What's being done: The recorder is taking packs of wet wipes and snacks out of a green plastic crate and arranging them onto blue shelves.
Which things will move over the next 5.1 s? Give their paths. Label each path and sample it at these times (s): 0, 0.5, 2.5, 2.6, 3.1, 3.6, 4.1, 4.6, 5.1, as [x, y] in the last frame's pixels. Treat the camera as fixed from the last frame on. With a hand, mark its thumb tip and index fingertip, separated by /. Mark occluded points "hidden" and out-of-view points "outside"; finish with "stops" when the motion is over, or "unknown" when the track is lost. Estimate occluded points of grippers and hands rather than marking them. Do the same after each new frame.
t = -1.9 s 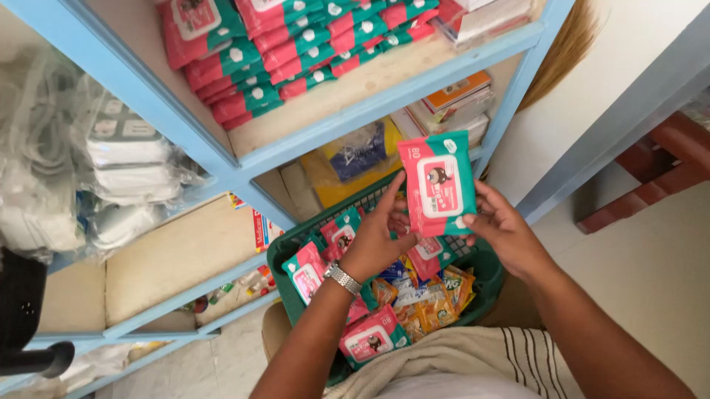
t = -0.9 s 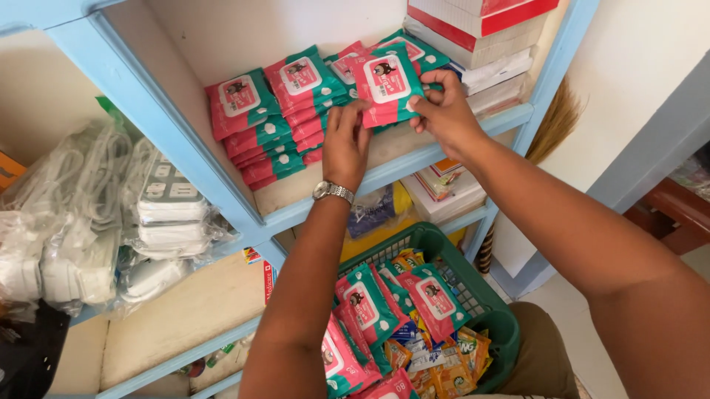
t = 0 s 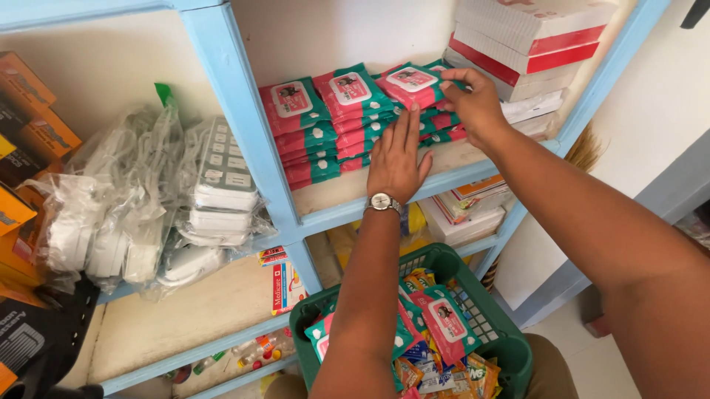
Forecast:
pink and teal wet wipes pack: [446, 321] [446, 321] [446, 321] [446, 321] [446, 321] [456, 303] [462, 318] [458, 333] [455, 342]
left hand: [431, 155]/[413, 106] [433, 154]/[402, 103] [422, 208]/[416, 198] [423, 212]/[417, 196] [450, 294]/[432, 269] [451, 296]/[429, 272] [463, 301]/[444, 299] [459, 322]/[454, 304] [441, 331]/[439, 320]
right hand: [444, 85]/[443, 76] [434, 116]/[424, 98] [454, 359]/[458, 320] [455, 359]/[459, 319] [457, 355]/[460, 319] [463, 346]/[465, 327] [470, 343]/[475, 320] [471, 341]/[478, 314] [480, 334]/[480, 319]

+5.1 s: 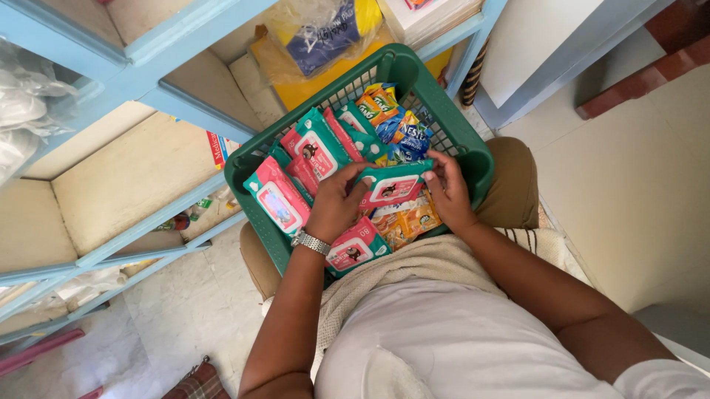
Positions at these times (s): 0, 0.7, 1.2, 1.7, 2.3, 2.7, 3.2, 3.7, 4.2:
pink and teal wet wipes pack: [396, 186] [402, 196] [399, 196] [400, 213] [410, 206] [421, 167] [410, 106] outside outside
left hand: [370, 182]/[371, 169] [361, 171]/[366, 178] [352, 165]/[366, 169] [376, 179]/[381, 177] [382, 187]/[365, 154] [409, 206]/[403, 181] [392, 160]/[361, 108] [365, 54]/outside outside
right hand: [427, 173]/[428, 156] [450, 180]/[450, 176] [438, 191]/[433, 182] [425, 223]/[417, 202] [435, 212]/[428, 196] [450, 187]/[445, 171] [442, 151]/[441, 106] outside outside

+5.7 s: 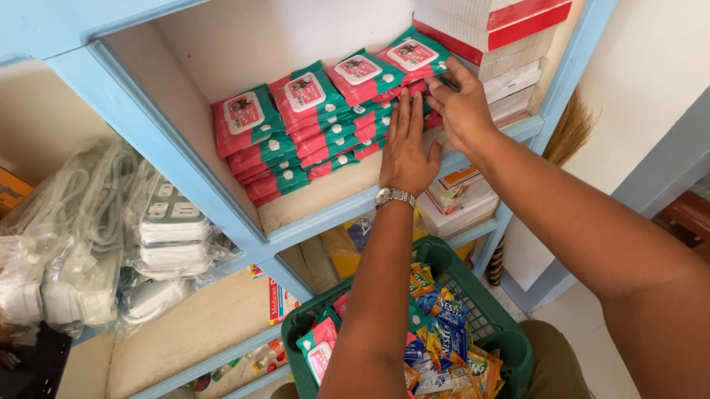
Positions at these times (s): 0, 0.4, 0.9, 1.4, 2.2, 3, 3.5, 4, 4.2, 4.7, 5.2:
pink and teal wet wipes pack: outside outside outside outside outside outside [422, 393] [456, 357] [456, 355] [445, 348] [445, 347]
right hand: [432, 83]/[445, 58] [432, 98]/[437, 58] [427, 106]/[422, 76] [421, 104]/[416, 72] [462, 243]/[461, 217] [416, 398]/[426, 391] [437, 376]/[439, 377] [481, 335]/[477, 339] [485, 331]/[479, 334] [477, 337]/[470, 328] [468, 349]/[462, 327]

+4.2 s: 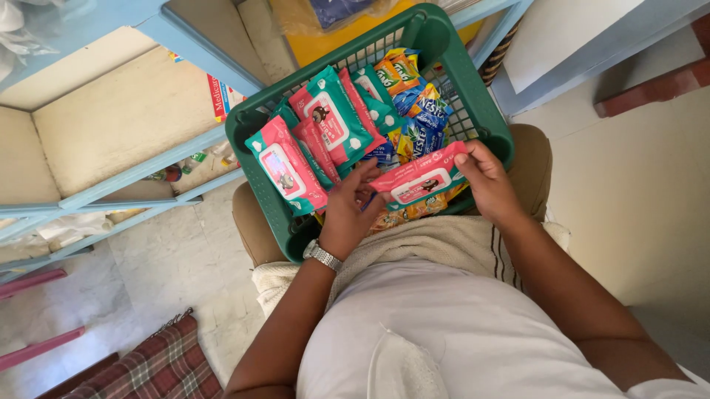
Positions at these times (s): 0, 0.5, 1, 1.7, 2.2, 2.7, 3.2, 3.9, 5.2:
pink and teal wet wipes pack: [419, 181] [407, 173] [406, 172] [410, 176] [420, 156] [419, 157] [407, 126] outside hidden
left hand: [388, 197]/[376, 163] [369, 178]/[373, 170] [382, 180]/[383, 170] [406, 193]/[397, 155] [393, 184]/[387, 160] [396, 198]/[381, 147] [382, 191]/[363, 115] [361, 18]/outside outside
right hand: [460, 157]/[452, 159] [449, 163]/[444, 153] [434, 176]/[433, 151] [427, 190]/[424, 169] [429, 180]/[425, 147] [435, 195]/[435, 143] [439, 168]/[430, 132] outside outside

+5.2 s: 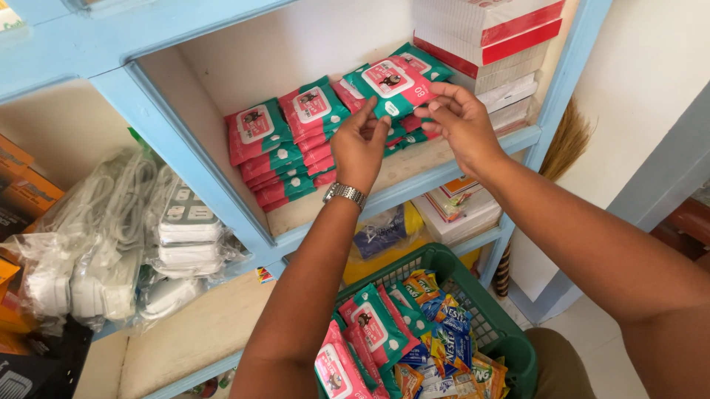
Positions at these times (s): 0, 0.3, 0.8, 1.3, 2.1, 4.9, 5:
pink and teal wet wipes pack: [388, 82] [401, 74] [407, 66] [397, 59] [397, 59] hidden hidden
pink and teal wet wipes pack: [336, 369] [336, 369] hidden hidden hidden [324, 354] [324, 352]
left hand: [387, 120]/[374, 98] [400, 119]/[378, 87] [398, 122]/[387, 81] [403, 133]/[400, 94] [398, 141]/[395, 91] [316, 323]/[306, 321] [316, 322]/[305, 320]
right hand: [431, 104]/[429, 88] [433, 103]/[434, 79] [418, 117]/[432, 79] [415, 120]/[433, 75] [414, 116]/[424, 74] unknown

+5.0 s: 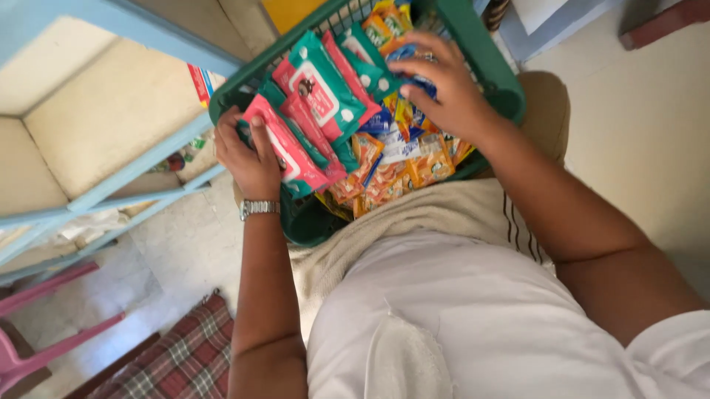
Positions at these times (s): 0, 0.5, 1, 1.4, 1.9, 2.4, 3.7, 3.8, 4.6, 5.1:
pink and teal wet wipes pack: [280, 147] [277, 145] [354, 151] [369, 154] [382, 143] [393, 147] [404, 127] [404, 126] [421, 144] [436, 143]
left hand: [255, 117]/[242, 115] [244, 115]/[244, 118] [332, 128]/[323, 129] [348, 132]/[338, 130] [343, 130]/[340, 128] [352, 137]/[354, 146] [393, 166]/[371, 126] [393, 166]/[372, 125] [391, 178]/[387, 133] [395, 180]/[391, 148]
right hand: [404, 86]/[399, 60] [395, 143]/[390, 136] [384, 174]/[376, 132] [401, 159]/[395, 146] [434, 122]/[427, 118] [446, 115]/[445, 116] [463, 129]/[451, 95] [465, 128]/[454, 92] [473, 113]/[469, 110] [496, 103]/[499, 102]

